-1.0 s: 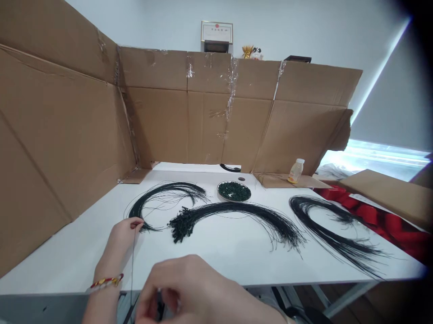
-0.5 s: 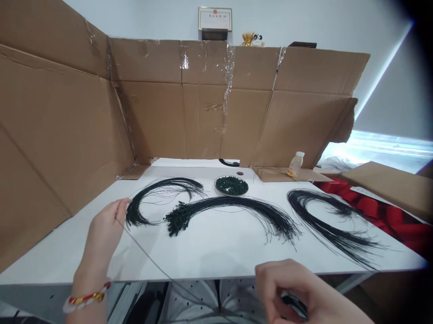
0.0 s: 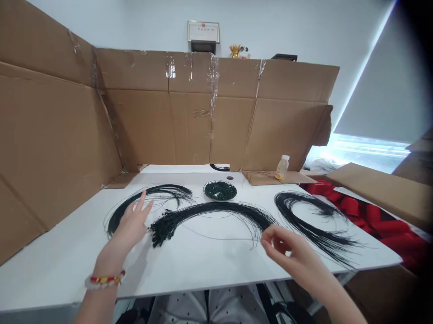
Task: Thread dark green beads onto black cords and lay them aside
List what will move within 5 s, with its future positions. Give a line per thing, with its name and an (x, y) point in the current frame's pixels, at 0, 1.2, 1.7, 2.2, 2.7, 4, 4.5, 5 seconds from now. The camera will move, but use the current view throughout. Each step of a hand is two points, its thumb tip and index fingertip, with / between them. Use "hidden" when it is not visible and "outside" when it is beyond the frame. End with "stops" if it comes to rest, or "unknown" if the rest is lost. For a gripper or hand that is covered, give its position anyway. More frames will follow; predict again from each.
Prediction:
thin black cord: (216, 238) (184, 231) (185, 234) (185, 235) (184, 235) (184, 235) (204, 277) (182, 235)
thin black cord: hidden hidden hidden (333, 253) (332, 252) (218, 232) (212, 231) (207, 227)
left hand: (147, 215)/(156, 201) (212, 256)/(211, 256) (218, 260)/(218, 264) (219, 261)/(219, 265) (216, 258)/(219, 266) (217, 259)/(213, 266) (216, 253)/(209, 249) (218, 258)/(212, 265)
right hand: (264, 245)/(266, 253) (323, 251)/(324, 249) (321, 253)/(324, 252) (341, 266)/(342, 265) (340, 261)/(347, 266) (253, 280)/(247, 280) (227, 261)/(223, 258) (216, 268)/(221, 271)

